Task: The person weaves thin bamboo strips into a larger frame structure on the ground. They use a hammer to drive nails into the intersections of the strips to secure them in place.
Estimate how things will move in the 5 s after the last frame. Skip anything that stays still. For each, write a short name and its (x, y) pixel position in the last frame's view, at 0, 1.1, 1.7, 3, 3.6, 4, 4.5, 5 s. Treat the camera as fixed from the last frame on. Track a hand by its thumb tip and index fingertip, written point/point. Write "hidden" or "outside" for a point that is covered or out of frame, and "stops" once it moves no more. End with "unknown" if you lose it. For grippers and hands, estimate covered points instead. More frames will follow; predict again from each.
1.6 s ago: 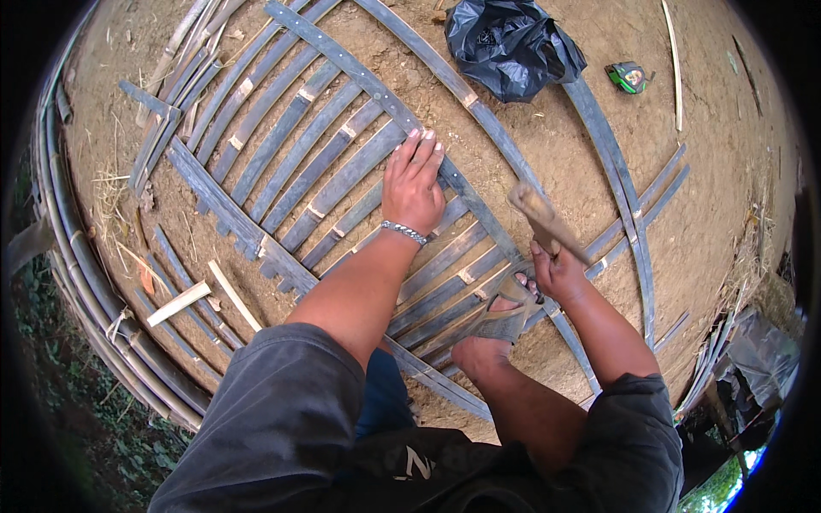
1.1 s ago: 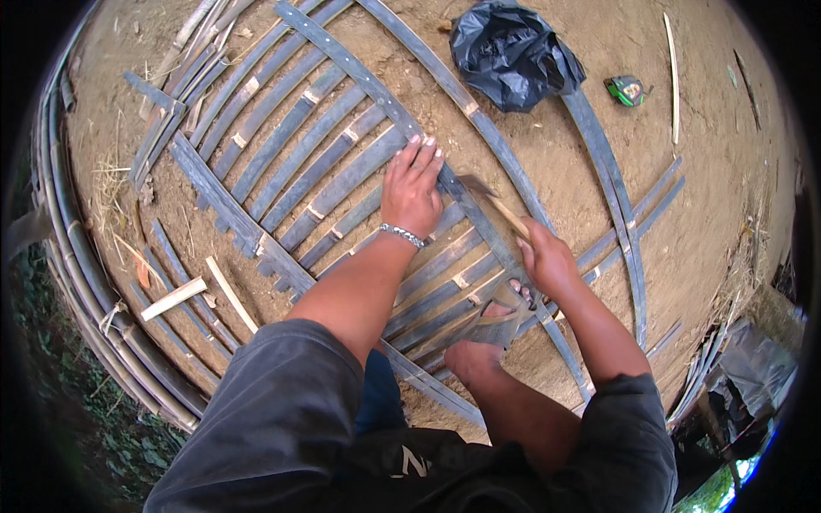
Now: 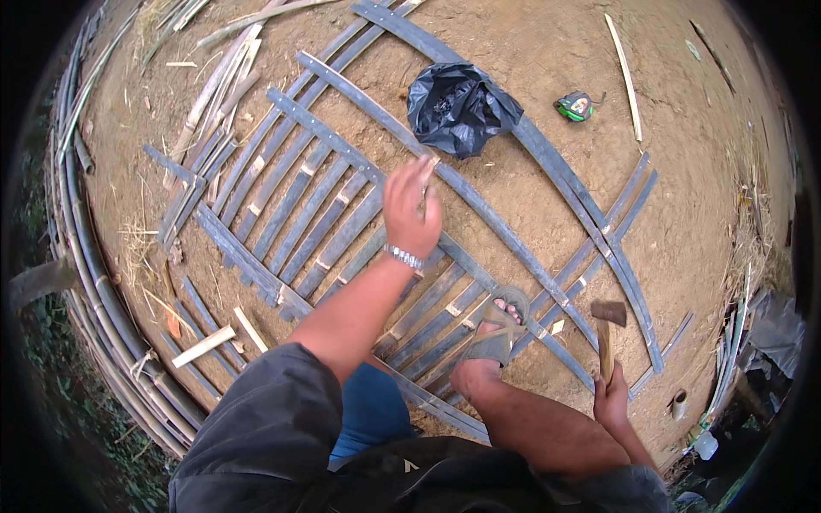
hatchet-style hammer with wooden handle: (605, 341) (576, 348) (573, 345) (489, 273) (486, 271) (487, 277) (483, 264) (480, 256)
left hand: (426, 186)/(429, 165) (427, 95)/(424, 97) (427, 92)/(425, 84) (402, 300)/(405, 293) (406, 297)/(406, 291) (425, 287)/(427, 281) (414, 283)/(410, 268) (410, 284)/(409, 268)
right hand: (598, 374)/(604, 358) (560, 385)/(566, 372) (557, 384)/(562, 373) (500, 320)/(502, 299) (498, 318)/(502, 292) (498, 326)/(502, 300) (499, 309)/(502, 282) (507, 301)/(507, 271)

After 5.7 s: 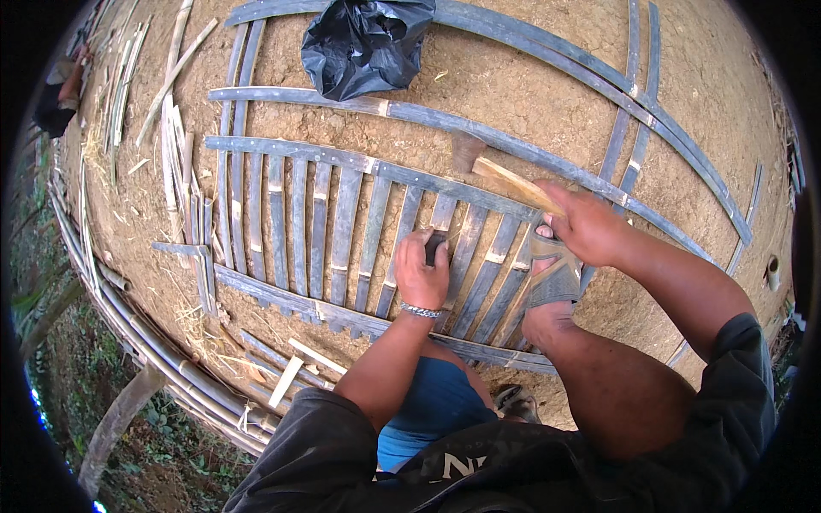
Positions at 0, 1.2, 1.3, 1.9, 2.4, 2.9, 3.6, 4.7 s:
hatchet-style hammer with wooden handle: (505, 178) (497, 185) (497, 185) (511, 179) (517, 179) (517, 188) (519, 196) (509, 191)
small metal nail: hidden hidden hidden (434, 223) (432, 206) (451, 197) (452, 188) (455, 184)
left hand: (441, 245)/(429, 232) (440, 246)/(429, 234) (441, 246)/(430, 234) (439, 227)/(435, 219) (434, 209)/(433, 204) (453, 199)/(451, 201) (452, 191)/(450, 190) (451, 198)/(451, 188)
right hand: (552, 220)/(540, 185) (550, 220)/(533, 185) (549, 222)/(534, 187) (557, 225)/(544, 186) (556, 231)/(549, 191) (554, 236)/(551, 199) (557, 242)/(549, 205) (565, 209)/(540, 182)

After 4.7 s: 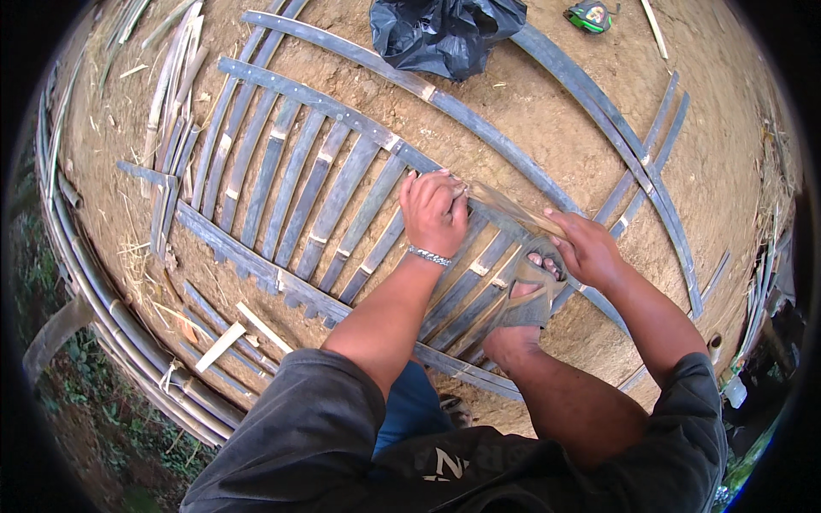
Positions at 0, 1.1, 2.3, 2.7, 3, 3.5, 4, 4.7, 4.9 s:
hatchet-style hammer with wooden handle: (511, 210) (518, 203) (550, 202) (516, 209) (527, 213) (561, 205) (515, 206) (622, 224) (660, 292)
left hand: (453, 200)/(458, 191) (458, 197)/(459, 190) (426, 95)/(386, 68) (429, 96)/(395, 73) (429, 94)/(396, 68) (428, 95)/(397, 68) (425, 95)/(396, 66) (415, 100)/(391, 74) (437, 173)/(418, 129)
right hand: (556, 242)/(544, 211) (557, 236)/(548, 204) (563, 238)/(559, 206) (559, 234)/(543, 204) (561, 233)/(553, 208) (566, 220)/(556, 195) (557, 231)/(546, 210) (633, 267)/(636, 240) (635, 323)/(644, 310)

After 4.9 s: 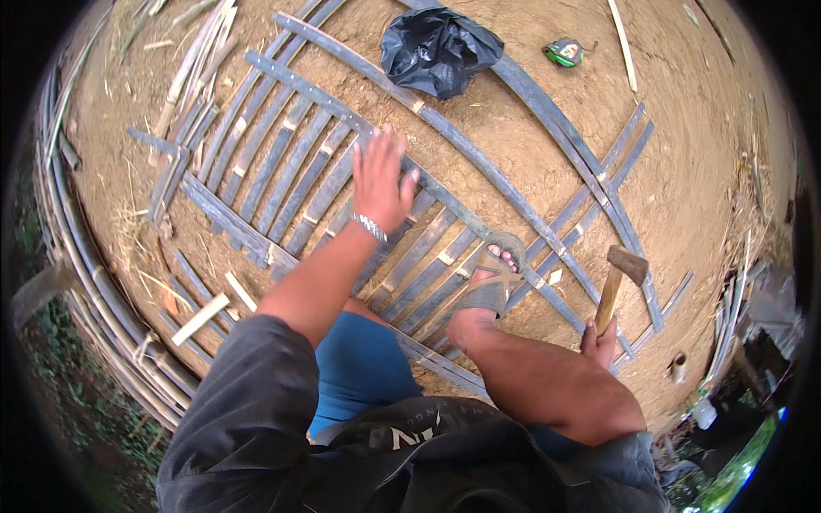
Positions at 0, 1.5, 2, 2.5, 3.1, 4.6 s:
hatchet-style hammer with wooden handle: (612, 292) (572, 294) (567, 273) (591, 219) (679, 342) (499, 12)
left hand: (415, 175)/(403, 136) (401, 45)/(403, 42) (375, 44)/(357, 39) (288, 278)/(281, 261) (273, 292)/(283, 292) (422, 364)/(416, 366)
right hand: (588, 319)/(597, 308) (557, 331)/(561, 321) (552, 312)/(558, 300) (571, 260)/(577, 249) (652, 370)/(664, 357) (501, 65)/(513, 43)

